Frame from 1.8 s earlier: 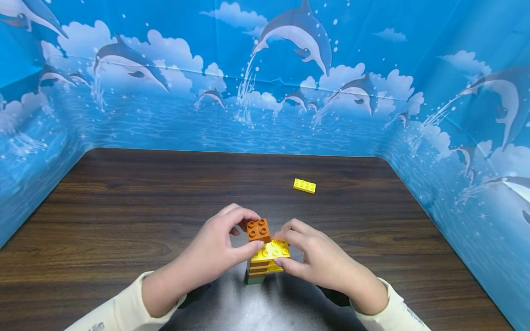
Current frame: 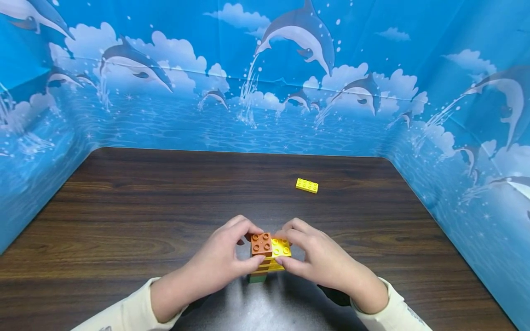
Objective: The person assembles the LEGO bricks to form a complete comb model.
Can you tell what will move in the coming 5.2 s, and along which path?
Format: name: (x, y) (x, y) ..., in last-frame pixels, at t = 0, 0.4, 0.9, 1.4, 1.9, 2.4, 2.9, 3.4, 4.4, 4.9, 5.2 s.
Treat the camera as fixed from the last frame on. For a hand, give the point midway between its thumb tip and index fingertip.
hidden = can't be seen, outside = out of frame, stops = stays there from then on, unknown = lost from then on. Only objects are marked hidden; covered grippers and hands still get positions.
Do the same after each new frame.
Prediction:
right hand: (268, 251) (265, 248) (261, 245) (262, 247) (271, 212) (280, 185) (289, 179) (300, 182) (303, 185) (301, 186) (301, 182)

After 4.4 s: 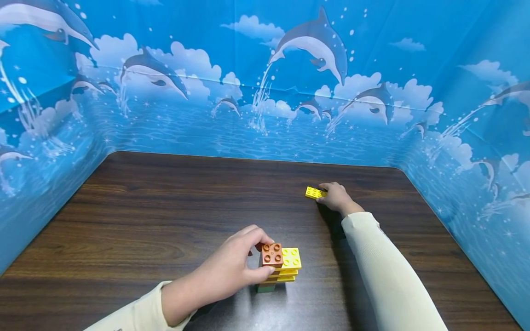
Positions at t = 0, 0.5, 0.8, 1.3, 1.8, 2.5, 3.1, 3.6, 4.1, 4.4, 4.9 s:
flat yellow brick: (316, 194) (315, 194) (315, 189) (308, 188) (300, 201) (297, 222) (289, 240) (285, 253) (286, 256) stops
right hand: (313, 193) (311, 194) (311, 189) (302, 188) (293, 202) (291, 221) (282, 236) (277, 247) (275, 252) stops

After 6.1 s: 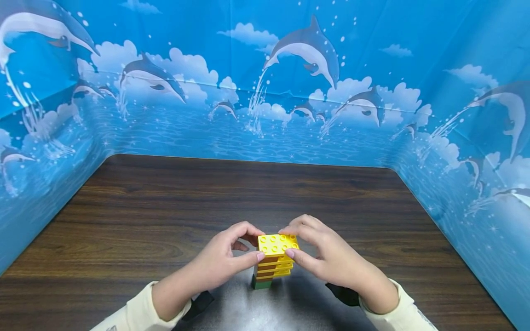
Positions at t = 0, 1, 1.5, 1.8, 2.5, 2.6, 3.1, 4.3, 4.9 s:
orange square brick: (268, 259) (269, 260) (268, 260) (268, 261) (270, 258) (269, 258) (268, 241) (258, 199) (259, 193)
flat yellow brick: (278, 244) (278, 245) (278, 244) (278, 244) (280, 243) (280, 244) (278, 226) (265, 191) (265, 188)
green, orange and yellow brick comb: (272, 268) (271, 268) (272, 267) (272, 267) (273, 266) (273, 265) (270, 255) (263, 226) (263, 219)
left hand: (259, 246) (260, 248) (256, 260) (255, 265) (255, 263) (255, 263) (254, 253) (247, 224) (247, 219)
right hand: (276, 245) (275, 244) (283, 245) (282, 250) (280, 256) (280, 256) (280, 245) (273, 220) (270, 213)

